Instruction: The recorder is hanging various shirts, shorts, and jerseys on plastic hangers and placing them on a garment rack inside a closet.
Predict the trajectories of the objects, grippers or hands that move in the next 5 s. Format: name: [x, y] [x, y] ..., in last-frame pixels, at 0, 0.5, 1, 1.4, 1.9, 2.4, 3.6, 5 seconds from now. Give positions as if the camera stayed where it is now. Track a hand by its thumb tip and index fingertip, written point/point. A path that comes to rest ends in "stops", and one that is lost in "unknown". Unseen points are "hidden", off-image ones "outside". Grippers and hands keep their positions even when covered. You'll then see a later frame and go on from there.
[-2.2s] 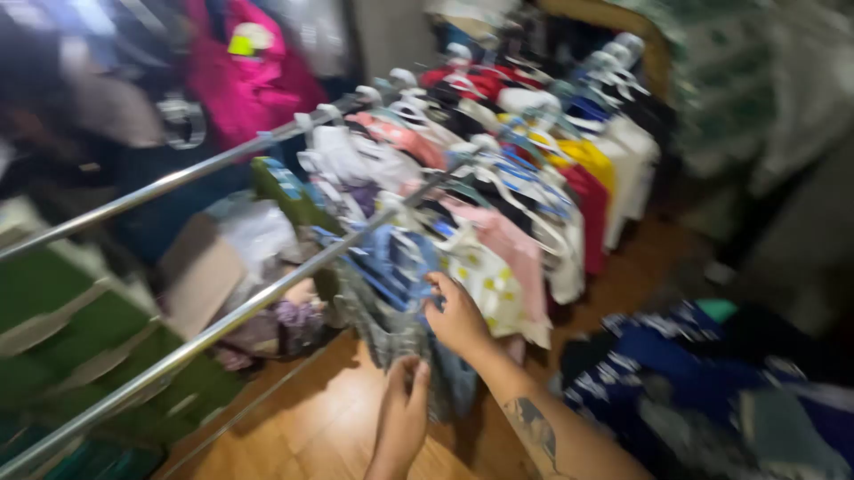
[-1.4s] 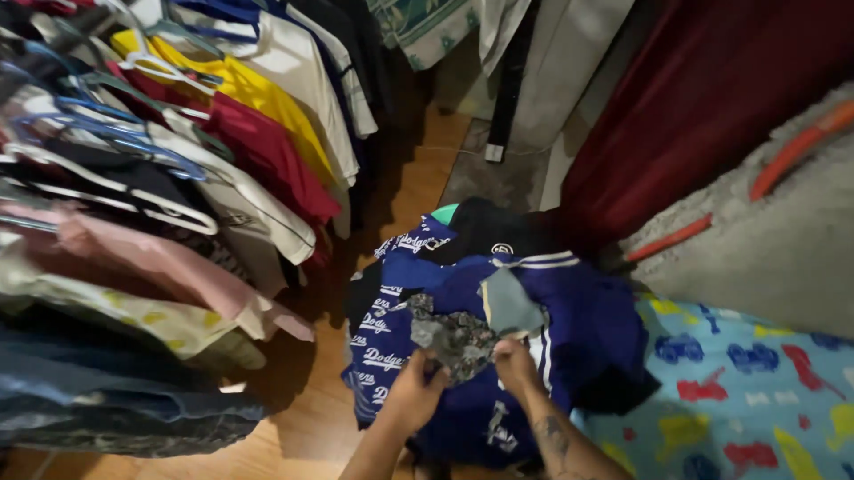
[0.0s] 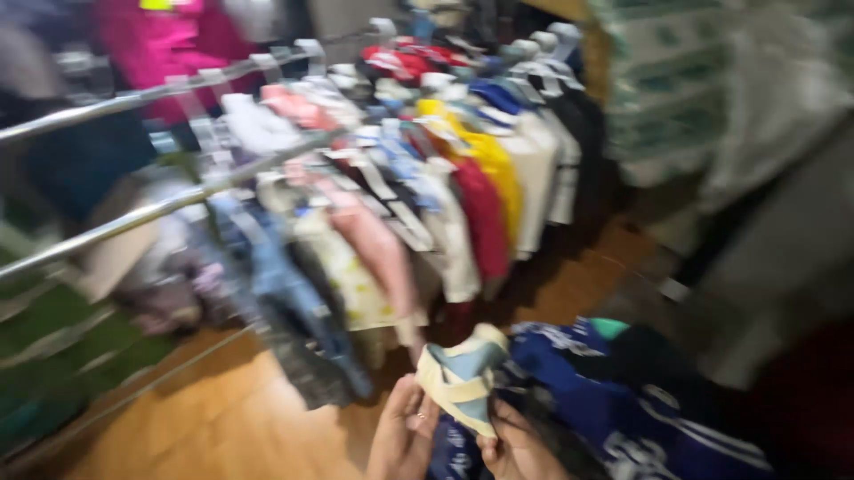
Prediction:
gray-blue top with cream trim: [462, 376] [272, 439] outside outside outside outside outside [142, 204]
gray-green plastic hanger: hidden hidden hidden outside outside outside outside [119, 185]
left hand: [412, 380]/[419, 377] [226, 437]/[244, 409] outside outside outside outside outside [180, 253]/[179, 241]
right hand: [490, 416]/[481, 399] [307, 424]/[308, 415] [75, 391]/[68, 385] outside outside outside outside [168, 232]/[179, 223]

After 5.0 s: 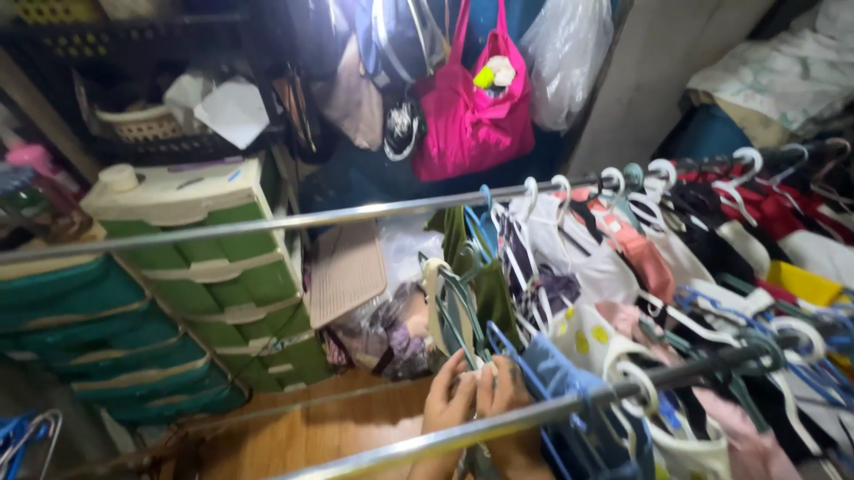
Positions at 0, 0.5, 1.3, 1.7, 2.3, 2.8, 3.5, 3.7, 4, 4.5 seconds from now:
gray-blue top with cream trim: [454, 317] [427, 315] [427, 289] stops
gray-green plastic hanger: [460, 307] [437, 259] hidden hidden hidden hidden hidden hidden [422, 265] [422, 265]
right hand: [486, 373]/[493, 361] [451, 295]/[458, 289] outside outside outside outside outside outside outside outside

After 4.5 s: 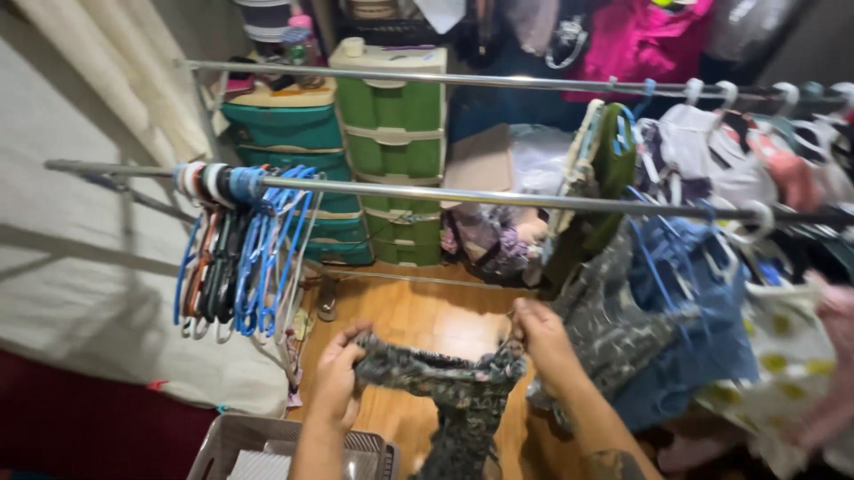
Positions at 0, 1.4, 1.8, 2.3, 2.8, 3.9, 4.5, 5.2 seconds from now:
dark patterned camisole: [456, 393] [419, 333] [411, 349] [407, 352] [404, 360] [330, 352] [370, 371] [409, 363]
thin white wire hanger: [302, 260] [302, 260] [302, 260] [302, 260] [302, 260] [293, 262] [336, 262] [379, 300]
left hand: [364, 349]/[367, 323] [330, 361]/[332, 361] [335, 366]/[333, 381] [302, 392]/[307, 398] [343, 406]/[329, 413] [317, 388]/[299, 363] [324, 355]/[310, 346] [298, 377]/[297, 379]
right hand: [514, 305]/[507, 319] [474, 214]/[479, 193] [454, 217]/[452, 219] [440, 229]/[423, 238] [402, 245]/[394, 219] [281, 241]/[287, 245] [325, 270]/[332, 277] [446, 215]/[441, 231]

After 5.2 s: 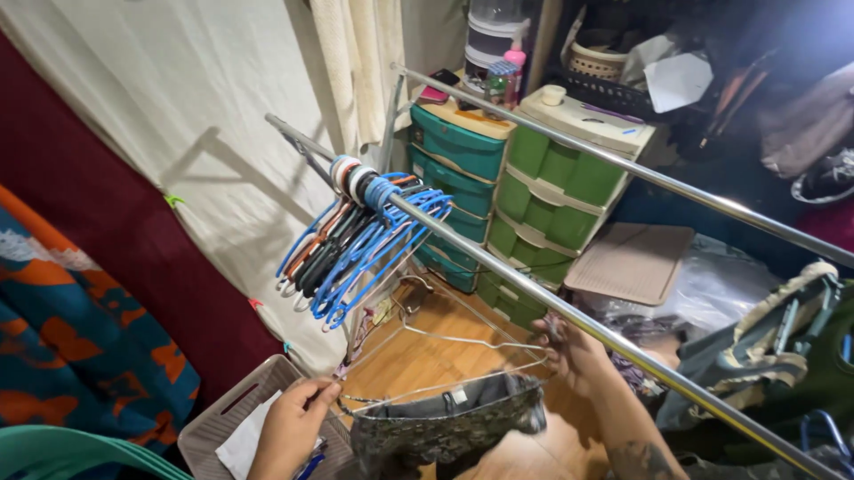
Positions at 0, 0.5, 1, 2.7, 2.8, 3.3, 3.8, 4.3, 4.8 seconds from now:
dark patterned camisole: [447, 424] [443, 430] [478, 426] outside stops
thin white wire hanger: [447, 353] [439, 354] [523, 385] outside outside stops
left hand: [335, 387]/[334, 386] [350, 387]/[346, 383] [428, 412]/[427, 407] outside outside outside unknown
right hand: [559, 314]/[545, 327] [509, 328]/[496, 345] [564, 370]/[577, 359] outside outside outside unknown

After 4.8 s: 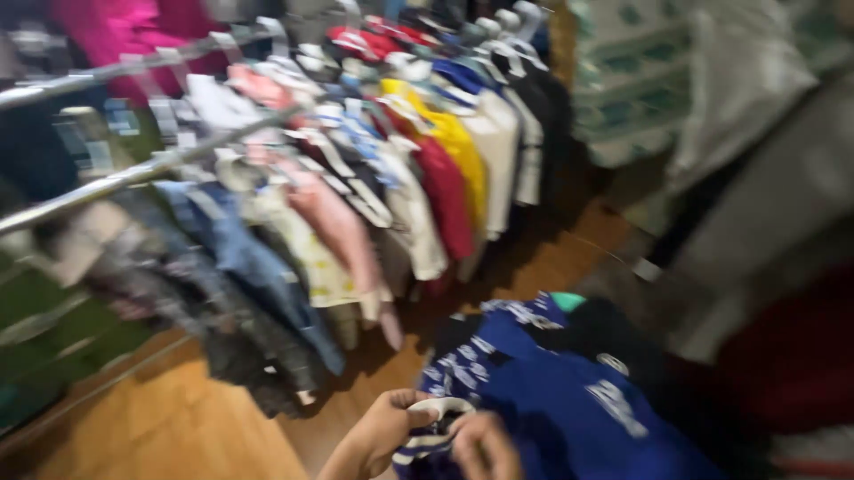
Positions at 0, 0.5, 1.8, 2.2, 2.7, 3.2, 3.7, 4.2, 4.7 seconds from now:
navy Dodgers shirt with striped collar: [438, 440] outside outside outside outside outside outside outside outside
left hand: [437, 411]/[442, 411] outside outside outside outside outside outside outside outside
right hand: [451, 443]/[456, 429] [262, 442]/[265, 430] outside outside outside outside outside outside outside

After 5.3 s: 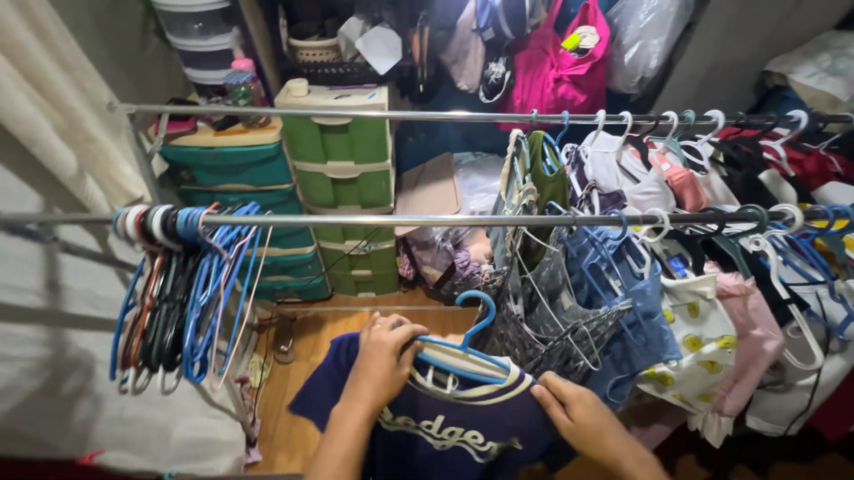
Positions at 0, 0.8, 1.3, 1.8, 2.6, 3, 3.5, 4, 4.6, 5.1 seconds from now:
navy Dodgers shirt with striped collar: [434, 420] [479, 289] [479, 232] [484, 238] [493, 243] stops
blue plastic hanger: [460, 352] [487, 218] [497, 157] [497, 163] [505, 153] stops
royal blue T-shirt with white logo: hidden hidden hidden hidden outside outside outside outside outside [424, 469]
left hand: [419, 345]/[425, 332] [450, 276]/[438, 258] unknown
right hand: [534, 395]/[540, 396] [510, 263]/[514, 263] [502, 184]/[507, 189] [501, 206]/[516, 198] outside outside outside outside outside [471, 427]/[459, 410]

